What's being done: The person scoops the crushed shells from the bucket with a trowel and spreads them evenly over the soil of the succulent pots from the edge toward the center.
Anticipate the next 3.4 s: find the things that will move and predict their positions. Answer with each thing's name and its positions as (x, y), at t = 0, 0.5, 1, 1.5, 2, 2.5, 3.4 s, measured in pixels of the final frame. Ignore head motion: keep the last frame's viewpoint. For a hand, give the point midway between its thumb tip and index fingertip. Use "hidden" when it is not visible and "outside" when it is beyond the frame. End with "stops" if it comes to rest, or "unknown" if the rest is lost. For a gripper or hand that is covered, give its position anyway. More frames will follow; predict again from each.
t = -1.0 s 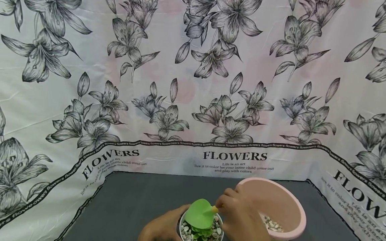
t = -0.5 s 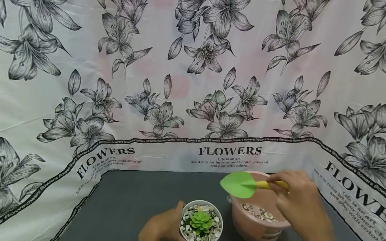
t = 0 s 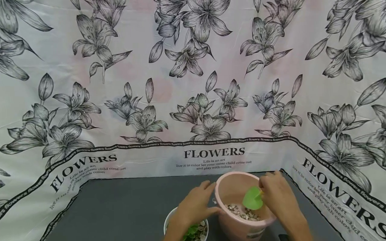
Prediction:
green trowel with yellow handle: (258, 196) (244, 203) (245, 203) (255, 199) (254, 196) (226, 207) hidden
left hand: (223, 196) (229, 199) (229, 199) (229, 199) (216, 203) (186, 214) unknown
right hand: (264, 191) (259, 198) (256, 192) (274, 189) (276, 187) (246, 197) unknown

